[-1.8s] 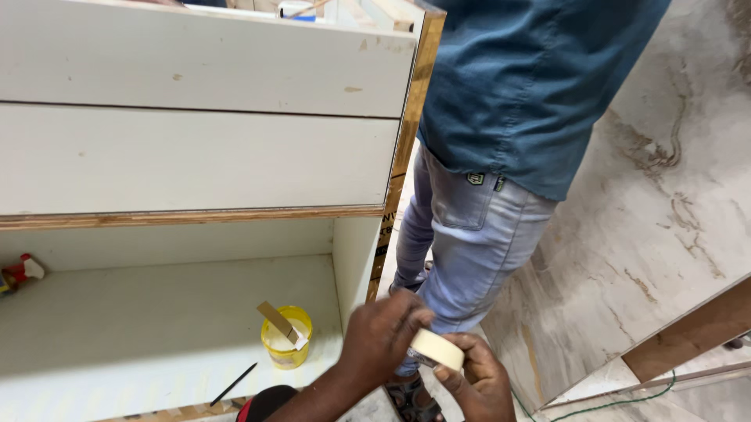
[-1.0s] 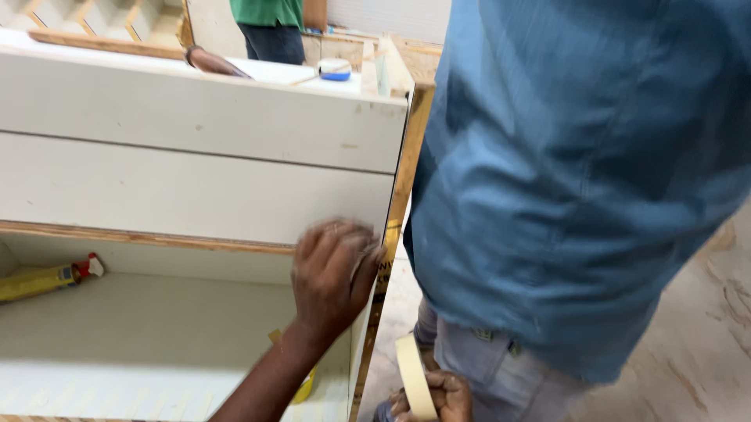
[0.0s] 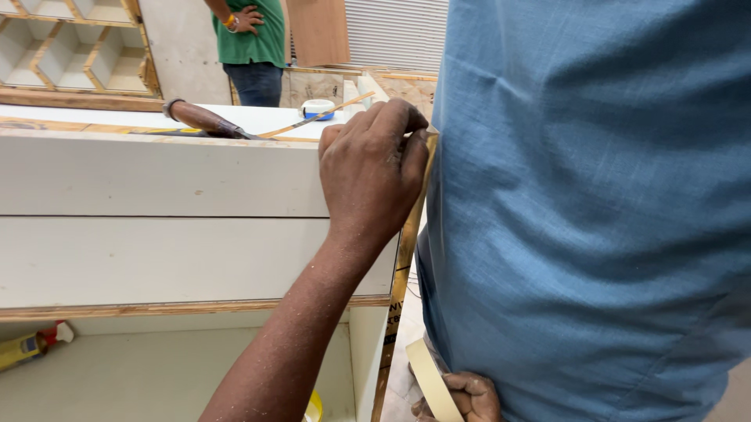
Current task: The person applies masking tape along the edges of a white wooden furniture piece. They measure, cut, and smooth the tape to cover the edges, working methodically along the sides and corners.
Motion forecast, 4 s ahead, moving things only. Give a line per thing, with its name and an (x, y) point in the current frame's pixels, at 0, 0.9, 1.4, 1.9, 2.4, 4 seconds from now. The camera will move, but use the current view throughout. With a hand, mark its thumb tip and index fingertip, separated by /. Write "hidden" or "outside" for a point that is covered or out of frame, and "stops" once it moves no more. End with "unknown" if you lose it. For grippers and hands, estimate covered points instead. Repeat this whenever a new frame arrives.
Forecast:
left hand: (419, 130)/(414, 133) (439, 128)/(412, 114) (410, 124)/(405, 113) (422, 140)/(415, 130) (423, 141)/(414, 132) (431, 139)/(415, 132)
right hand: (429, 399)/(446, 370) (429, 406)/(450, 375) (434, 415)/(448, 376) (433, 411)/(457, 378) (432, 404)/(459, 378) (424, 405)/(444, 372)

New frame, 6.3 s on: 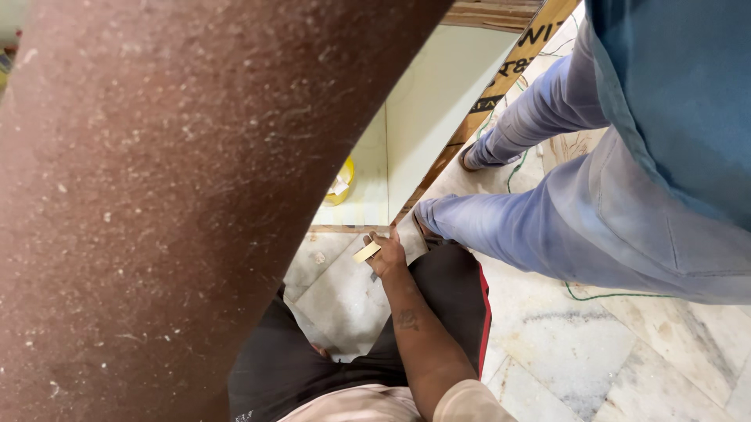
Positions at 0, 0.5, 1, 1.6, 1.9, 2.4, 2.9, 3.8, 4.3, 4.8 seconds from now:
roll of cream masking tape: (367, 251) (369, 251) hidden hidden hidden hidden hidden (388, 265) (410, 253) (380, 246)
right hand: (375, 238)/(389, 222) (376, 233)/(383, 220) (394, 181)/(397, 167) (546, 88)/(566, 65) (603, 59)/(629, 33) (603, 37)/(628, 8) (473, 166)/(482, 144) (390, 252)/(399, 236) (408, 257)/(414, 241) (376, 248)/(388, 234)

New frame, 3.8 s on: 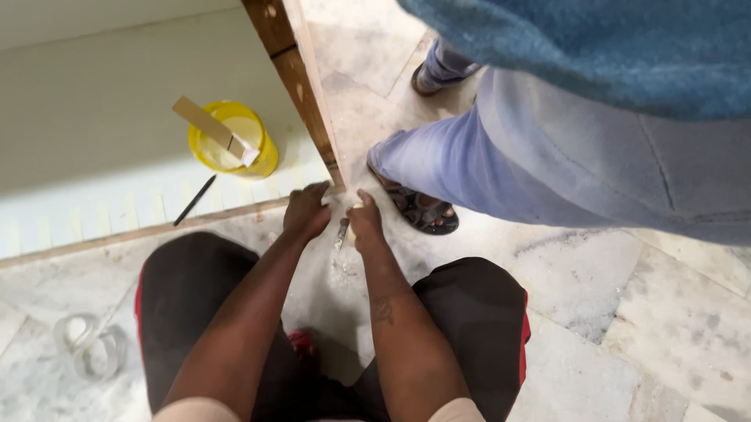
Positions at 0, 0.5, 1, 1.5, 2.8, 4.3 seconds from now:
roll of cream masking tape: (353, 223) (374, 202) (336, 205) (332, 201) (348, 210) (331, 207)
left hand: (330, 205)/(329, 182) (330, 196)/(323, 177) (336, 183)/(330, 177) stops
right hand: (349, 209)/(356, 187) (371, 208)/(374, 187) (331, 210)/(341, 189) (328, 209)/(338, 183) (333, 206)/(343, 179) (317, 214)/(327, 187)

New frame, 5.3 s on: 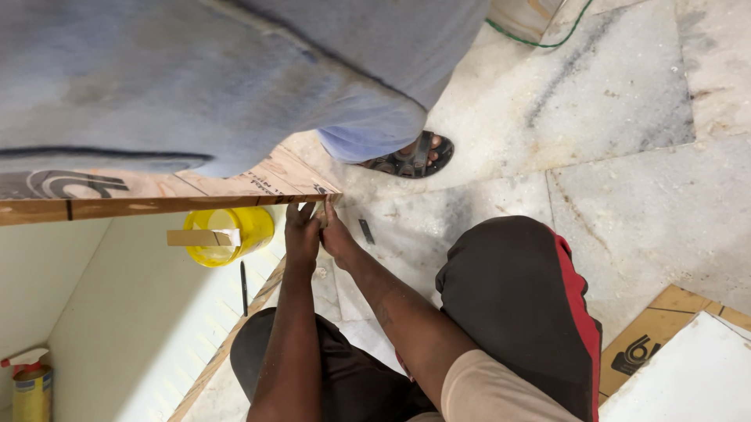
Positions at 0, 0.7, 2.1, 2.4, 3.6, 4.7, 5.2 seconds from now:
roll of cream masking tape: (322, 217) (285, 163) hidden hidden hidden hidden hidden
left hand: (317, 219)/(300, 191) (173, 248)/(147, 246) unknown
right hand: (320, 221)/(325, 199) (267, 208)/(253, 183) unknown

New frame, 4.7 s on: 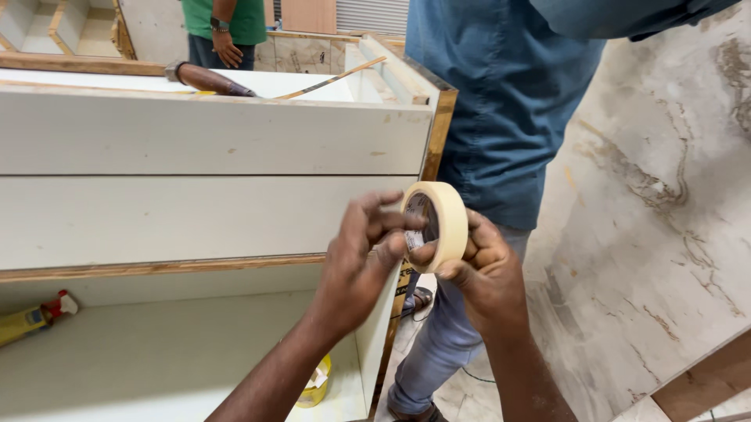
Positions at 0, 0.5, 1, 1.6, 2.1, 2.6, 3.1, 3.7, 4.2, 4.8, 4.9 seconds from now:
roll of cream masking tape: (434, 226) (422, 233) (416, 207) (427, 207) (407, 220) (417, 209) (427, 211) (439, 215) (479, 204) (475, 201) (481, 194)
left hand: (410, 243)/(395, 194) (430, 258)/(393, 182) (380, 176)/(381, 156) (426, 257)/(398, 178) (401, 218)/(369, 167) (408, 234)/(394, 211) (408, 241)/(399, 229) (408, 234)/(399, 230) (416, 239)/(406, 223) (443, 211)/(437, 207) (444, 214)/(438, 209)
right hand: (443, 261)/(441, 210) (447, 234)/(459, 196) (412, 261)/(433, 230) (466, 199)/(450, 169) (414, 276)/(435, 201) (419, 259)/(446, 210) (414, 259)/(440, 220) (424, 261)/(442, 226) (456, 245)/(488, 201) (457, 248)/(485, 192) (461, 243)/(487, 185)

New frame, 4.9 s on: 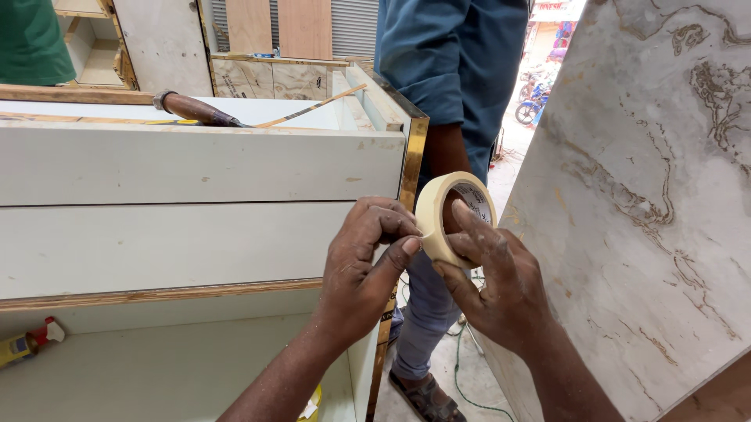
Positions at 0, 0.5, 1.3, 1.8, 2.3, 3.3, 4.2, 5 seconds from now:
roll of cream masking tape: (455, 219) (452, 222) (465, 145) (468, 140) (465, 134) (457, 137) hidden hidden
left hand: (417, 240)/(411, 235) (416, 225)/(394, 194) (397, 150)/(389, 154) (392, 128)/(381, 131) (391, 127)/(379, 131) (385, 125)/(371, 128) (384, 124)/(374, 126) (402, 122)/(389, 110)
right hand: (439, 268)/(461, 210) (437, 266)/(457, 213) (451, 166)/(458, 136) (446, 137)/(447, 123) (450, 132)/(450, 118) (447, 148)/(450, 131) (434, 130)/(433, 117) (425, 126)/(423, 114)

